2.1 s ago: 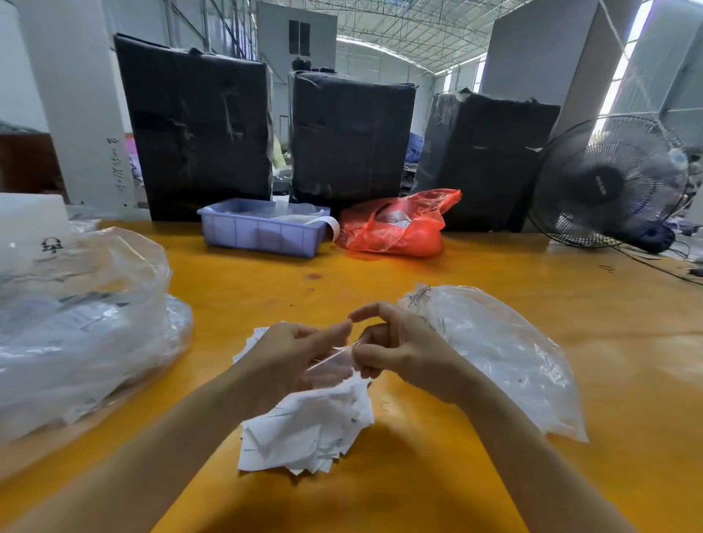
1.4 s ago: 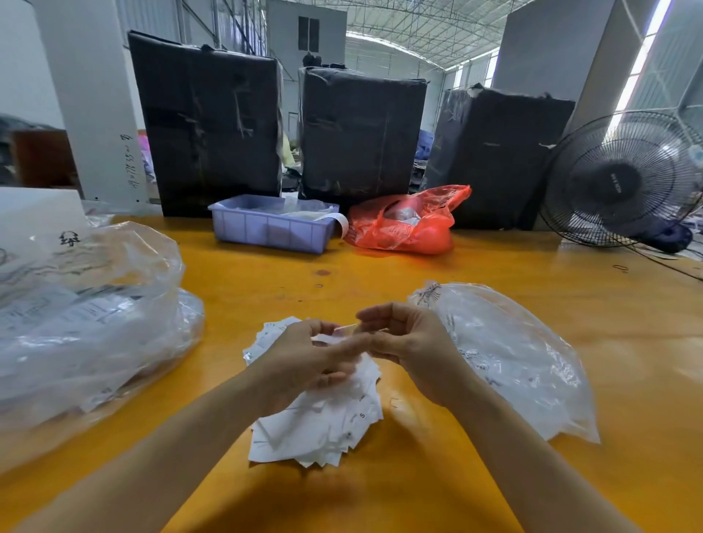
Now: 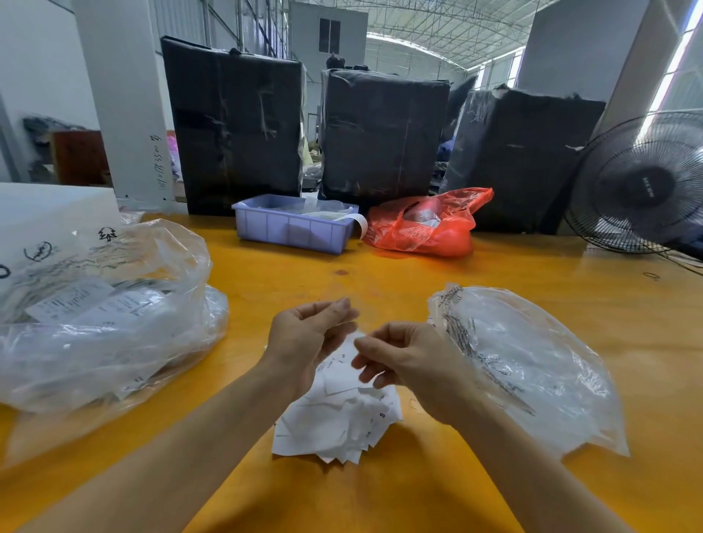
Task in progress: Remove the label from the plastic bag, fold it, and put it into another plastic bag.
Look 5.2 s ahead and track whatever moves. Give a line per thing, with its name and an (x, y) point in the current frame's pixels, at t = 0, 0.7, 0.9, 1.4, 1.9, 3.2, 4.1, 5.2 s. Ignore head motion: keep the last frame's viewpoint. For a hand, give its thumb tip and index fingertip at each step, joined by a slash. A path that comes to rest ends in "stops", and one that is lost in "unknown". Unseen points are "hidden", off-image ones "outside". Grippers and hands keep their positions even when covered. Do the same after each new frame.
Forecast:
white printed paper label: hidden (355, 373) (365, 362) (376, 358) (387, 315) (388, 320) (394, 313) (382, 346)
left hand: (347, 302)/(348, 306) (341, 314)/(323, 308) (338, 313)/(324, 311) (331, 303)/(332, 315) (355, 327)/(347, 327) (374, 343)/(373, 334) (376, 349)/(365, 322) (368, 333)/(369, 338)
right hand: (355, 342)/(356, 351) (362, 375)/(361, 344) (372, 362)/(370, 349) (383, 344)/(377, 344) (396, 316)/(394, 302) (382, 321)/(386, 325) (388, 312)/(391, 313) (381, 348)/(406, 351)

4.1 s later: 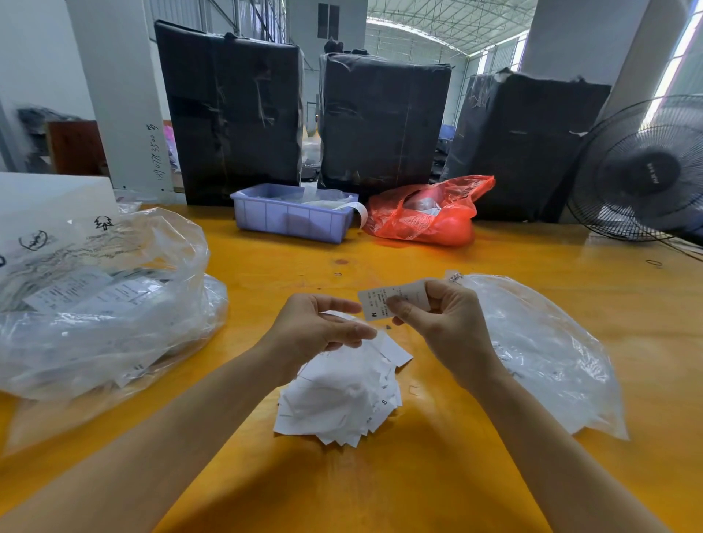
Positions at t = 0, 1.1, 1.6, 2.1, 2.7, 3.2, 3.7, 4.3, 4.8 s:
white printed paper label: (393, 300) (382, 333) (401, 293) (358, 338) (379, 326) (407, 288) (396, 299) (396, 298) (390, 307)
left hand: (376, 335)/(364, 309) (366, 320)/(369, 325) (366, 311)/(350, 299) (355, 288)/(343, 277) (379, 353)/(378, 309) (364, 303)/(363, 306) (362, 305)/(364, 306) (361, 307)/(363, 307) (362, 311)/(363, 310)
right hand: (387, 299)/(390, 299) (380, 335)/(406, 338) (392, 292)/(406, 290) (354, 344)/(355, 342) (379, 330)/(391, 333) (398, 289)/(405, 277) (386, 300)/(391, 291) (388, 301)/(393, 295) (378, 311)/(384, 301)

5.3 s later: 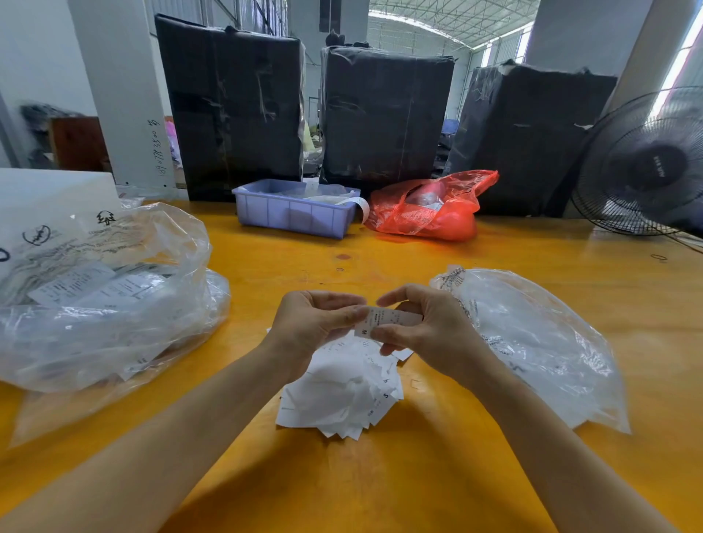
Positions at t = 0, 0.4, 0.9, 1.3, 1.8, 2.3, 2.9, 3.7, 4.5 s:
white printed paper label: (386, 322) (373, 304) (350, 317) (350, 336) (359, 335) (343, 336) hidden hidden hidden
left hand: (368, 312)/(365, 304) (369, 303)/(360, 293) (370, 304)/(346, 290) (365, 297)/(347, 293) (366, 317)/(360, 320) (355, 318)/(344, 321) (95, 288)/(71, 279) (355, 332)/(363, 337) (359, 328)/(367, 331)
right hand: (369, 333)/(378, 306) (386, 304)/(388, 282) (357, 317)/(357, 283) (370, 313)/(364, 292) (369, 309)/(364, 298) (371, 313)/(365, 305) (375, 316)/(367, 307) (487, 327)/(494, 331) (512, 316)/(501, 320)

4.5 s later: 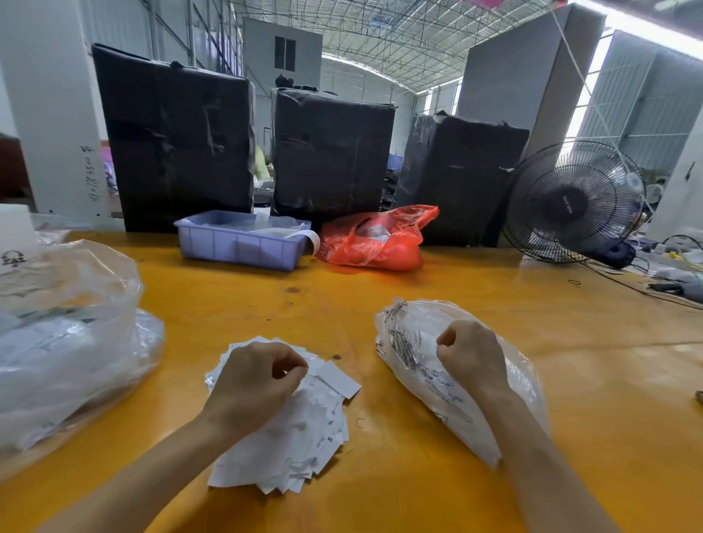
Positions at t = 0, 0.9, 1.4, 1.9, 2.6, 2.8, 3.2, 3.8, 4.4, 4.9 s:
white printed paper label: (338, 380) (338, 380) (338, 380) (338, 380) (333, 352) (325, 337) (325, 332) (345, 325) (332, 339) (323, 363)
left hand: (303, 368)/(311, 371) (323, 325)/(342, 354) (321, 358)/(316, 365) (286, 330)/(282, 333) (282, 331)/(287, 345) (296, 339)/(294, 345) (303, 348)/(301, 349) (310, 362)/(309, 361) (320, 372)/(324, 370) (310, 343)/(315, 362)
right hand: (451, 345)/(441, 350) (318, 334)/(331, 323) (328, 338)/(338, 316) (346, 350)/(345, 338) (334, 349)/(329, 344) (328, 352)/(330, 345) (348, 351)/(324, 338) (338, 335)/(339, 329) (322, 348)/(326, 344) (315, 370)/(314, 350)

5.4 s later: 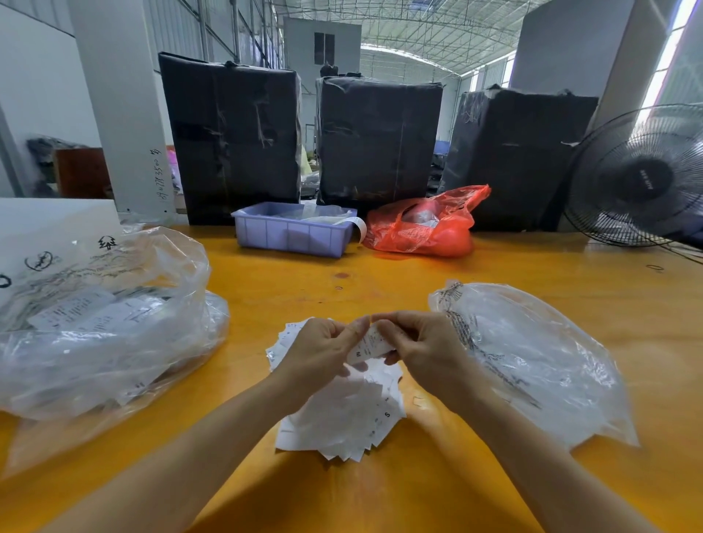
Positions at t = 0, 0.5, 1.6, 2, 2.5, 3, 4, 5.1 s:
white printed paper label: (371, 344) (371, 338) (343, 338) hidden hidden hidden hidden hidden
left hand: (372, 314)/(380, 348) (372, 326)/(371, 332) (343, 330)/(330, 330) (106, 297)/(85, 305) (219, 246)/(207, 244) (350, 318)/(352, 321) (375, 351)/(361, 321) (331, 317)/(318, 304)
right hand: (376, 324)/(364, 320) (379, 323)/(376, 309) (372, 331)/(372, 314) (385, 320)/(380, 310) (493, 338)/(517, 346) (507, 282)/(495, 292) (378, 329)/(375, 325) (395, 313)/(393, 337)

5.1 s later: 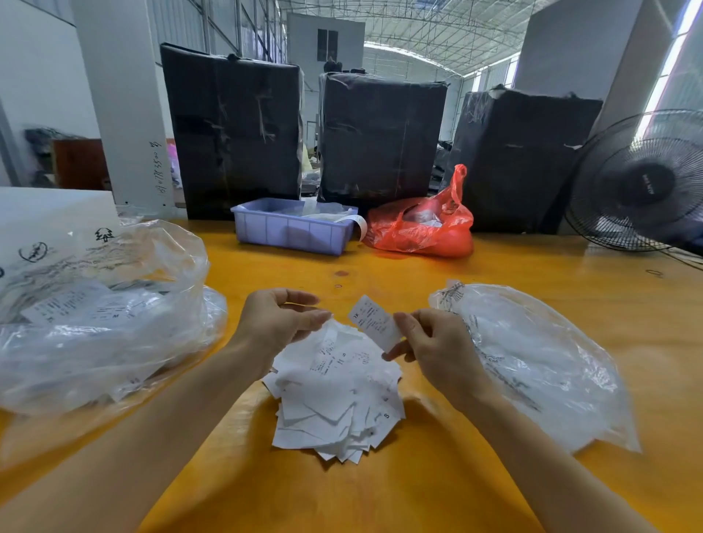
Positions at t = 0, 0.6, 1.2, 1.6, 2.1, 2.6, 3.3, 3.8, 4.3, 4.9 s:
white printed paper label: (377, 324) (369, 333) (394, 309) (386, 312) (378, 321) (359, 343) (364, 333) (322, 292) hidden hidden
left hand: (331, 315)/(318, 301) (358, 339)/(353, 334) (360, 348)/(353, 327) (368, 349)/(355, 326) (368, 340)/(356, 321) (372, 334)/(360, 318) (365, 313)/(359, 325) (315, 296)/(306, 297) (79, 305)/(65, 290) (322, 315)/(325, 316)
right hand: (396, 313)/(394, 337) (387, 316)/(388, 334) (394, 309)/(395, 306) (380, 321)/(388, 309) (372, 333)/(378, 321) (374, 328)/(374, 302) (382, 322)/(385, 314) (391, 316)/(390, 311) (492, 336)/(503, 334) (503, 340)/(498, 345)

